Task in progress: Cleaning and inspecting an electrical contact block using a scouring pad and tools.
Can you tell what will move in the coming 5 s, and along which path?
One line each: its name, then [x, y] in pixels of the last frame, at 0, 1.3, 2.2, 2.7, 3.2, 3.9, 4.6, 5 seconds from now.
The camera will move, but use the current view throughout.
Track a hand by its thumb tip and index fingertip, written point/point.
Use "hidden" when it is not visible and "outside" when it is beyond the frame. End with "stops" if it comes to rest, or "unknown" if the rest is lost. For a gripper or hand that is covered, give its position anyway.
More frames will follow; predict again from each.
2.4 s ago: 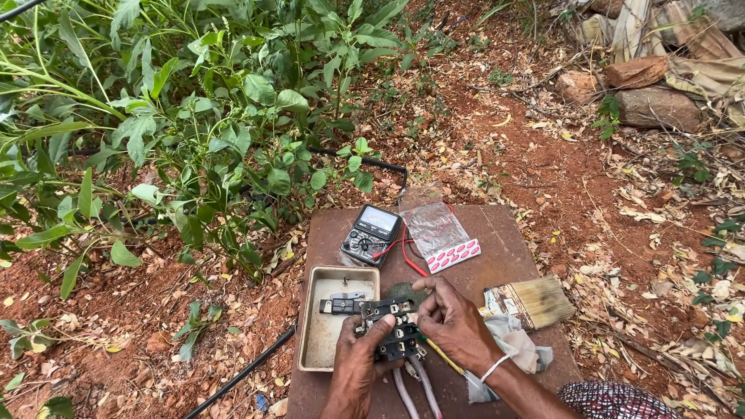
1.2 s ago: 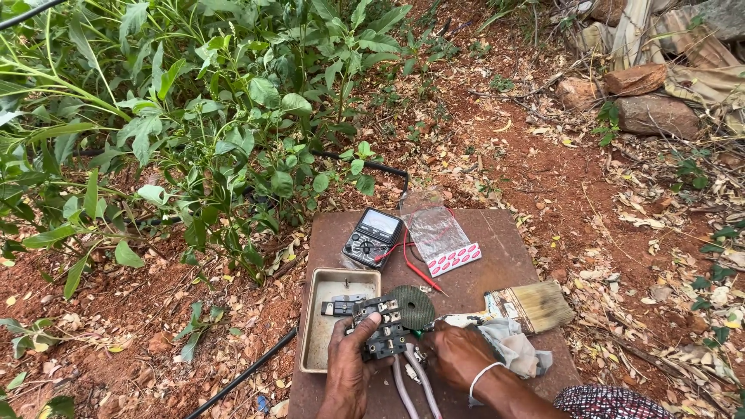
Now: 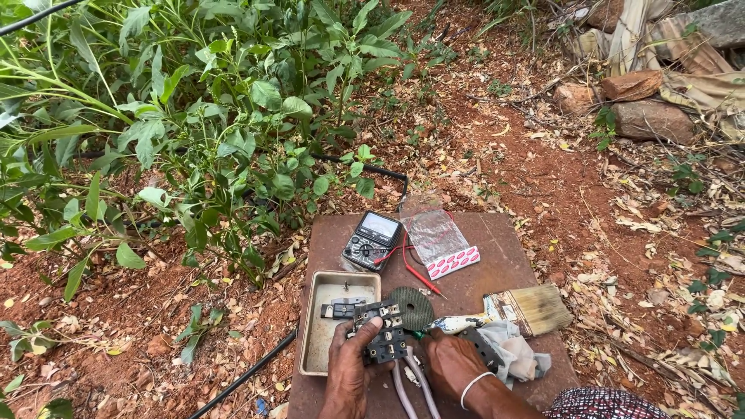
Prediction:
right hand: [433, 360]/[431, 349] [406, 331]/[407, 300] [412, 322]/[412, 326] [407, 328]/[414, 334] [415, 316]/[416, 319] [430, 365]/[423, 352] [430, 342]/[428, 339] [427, 310]/[416, 308]

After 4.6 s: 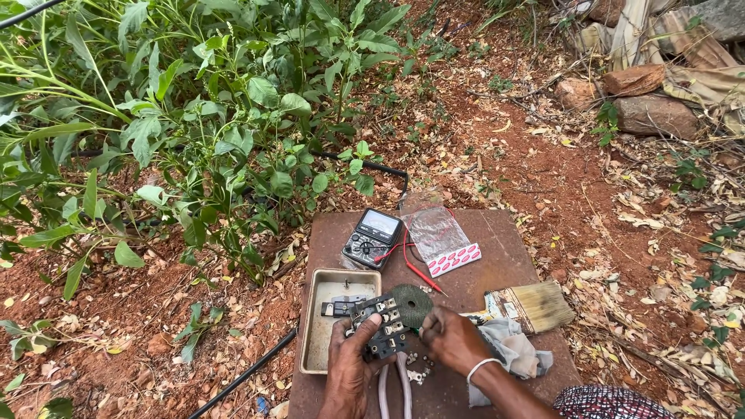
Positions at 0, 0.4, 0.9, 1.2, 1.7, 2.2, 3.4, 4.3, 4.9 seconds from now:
black electrical contact block: [380, 327] [380, 327] [376, 323] [375, 323] [376, 323] [385, 314] [423, 342] [385, 330] [382, 326]
small metal contact piece: hidden [419, 314] [405, 325] [401, 331] hidden hidden hidden hidden hidden
left hand: [374, 317]/[365, 318] [375, 315]/[366, 318] [368, 311]/[354, 314] [370, 313]/[355, 314] [368, 313]/[356, 315] [375, 314]/[364, 310] [403, 328]/[404, 326] [366, 334]/[364, 321] [369, 334]/[357, 321]
right hand: [430, 340]/[428, 337] [426, 309]/[416, 306] [414, 324]/[411, 325] [402, 330]/[408, 335] [413, 319]/[412, 323] [408, 315]/[399, 310] [430, 301]/[417, 310] [430, 362]/[421, 351] [431, 306]/[426, 303]

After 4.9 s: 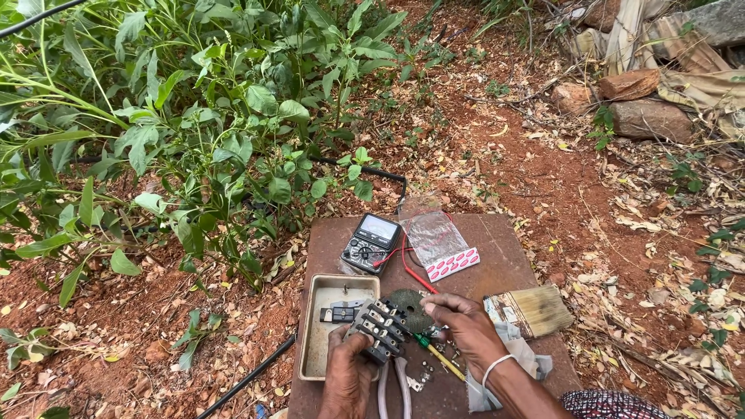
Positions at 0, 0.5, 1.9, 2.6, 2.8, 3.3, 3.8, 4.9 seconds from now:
black electrical contact block: [380, 329] [385, 326] [401, 323] [394, 350] [389, 349] stops
left hand: [366, 338]/[355, 325] [377, 336]/[356, 318] [387, 332]/[387, 322] [381, 316]/[383, 322] [378, 314]/[381, 326] [371, 313]/[370, 327] stops
right hand: [428, 310]/[423, 307] [417, 321]/[419, 323] [426, 300]/[409, 316] [431, 294]/[407, 318] [423, 317]/[415, 319] [424, 375]/[415, 370] [433, 379]/[429, 374] [409, 332]/[411, 326]

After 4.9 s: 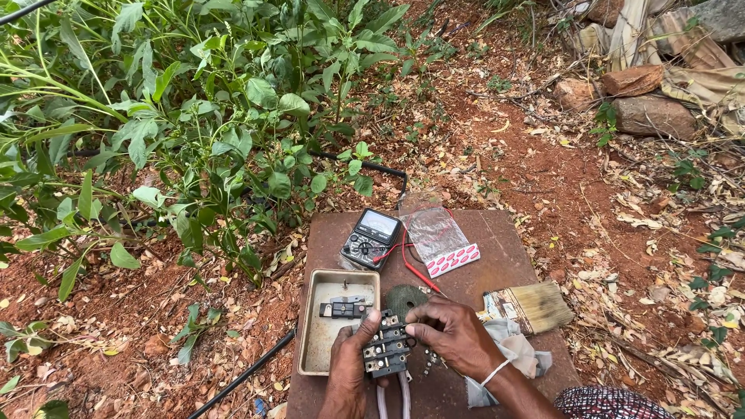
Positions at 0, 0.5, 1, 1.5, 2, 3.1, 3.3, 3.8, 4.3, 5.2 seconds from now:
small metal contact piece: [409, 329] [404, 322] [406, 328] [407, 322] [407, 327] [421, 310] [423, 313] [408, 324] [405, 328] hidden
left hand: [374, 311]/[375, 328] [380, 314]/[381, 326] [386, 317]/[390, 332] [384, 314]/[386, 328] [385, 315]/[383, 331] [381, 312]/[385, 325] [377, 312]/[374, 316] [378, 310]/[372, 317] [387, 316]/[372, 318] [370, 311]/[361, 317]
right hand: [409, 330]/[411, 325] [410, 322]/[409, 319] [413, 327]/[415, 333] [419, 317]/[412, 324] [418, 329]/[416, 330] [430, 307]/[421, 311] [432, 311]/[425, 307] [414, 322]/[412, 308] [406, 331]/[408, 298] [444, 361]/[433, 354]

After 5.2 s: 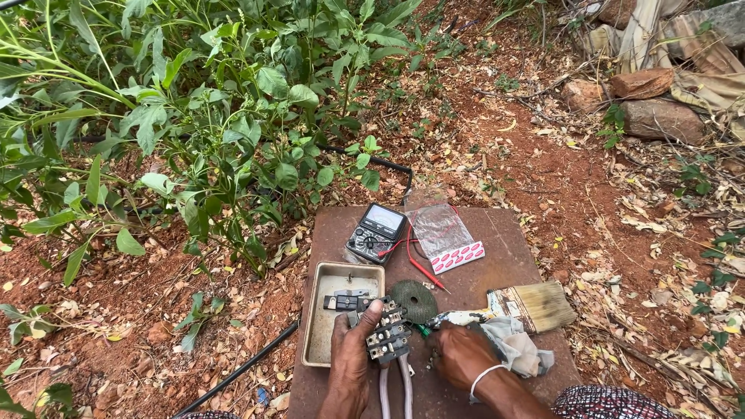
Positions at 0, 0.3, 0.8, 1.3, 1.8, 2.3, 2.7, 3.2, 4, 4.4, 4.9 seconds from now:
right hand: [448, 357]/[437, 350] [420, 366]/[421, 356] [419, 370]/[420, 354] [425, 370]/[421, 356] [408, 318]/[411, 314] [406, 323]/[413, 324] [410, 319]/[412, 320] [419, 314]/[417, 321] [410, 327]/[417, 328] [411, 323]/[419, 327] [410, 322]/[426, 331]

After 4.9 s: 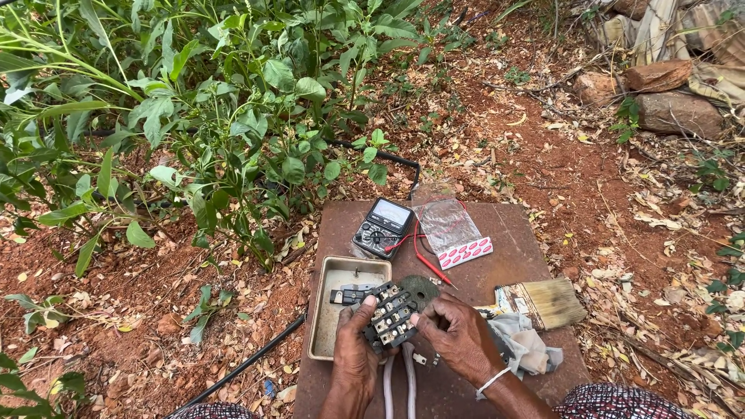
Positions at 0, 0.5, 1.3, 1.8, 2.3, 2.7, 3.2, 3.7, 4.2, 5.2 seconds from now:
small metal contact piece: [419, 358] [419, 358] [426, 308] [414, 313] [412, 318] [417, 326] [414, 327] [413, 324] [416, 320] hidden
left hand: [369, 298]/[374, 303] [361, 296]/[375, 301] [373, 297]/[380, 303] [376, 299]/[378, 304] [381, 303]/[377, 304] [385, 306]/[380, 303] [385, 308]/[378, 303] [384, 304]/[377, 303] [385, 304]/[379, 302] [359, 300]/[372, 303]
right hand: [416, 318]/[431, 327] [432, 349]/[431, 348] [430, 312]/[427, 310] [424, 313]/[415, 310] [421, 317]/[423, 320] [426, 328]/[431, 329] [421, 328]/[427, 334] [418, 323]/[424, 329] [419, 320]/[429, 325] [453, 347]/[446, 345]

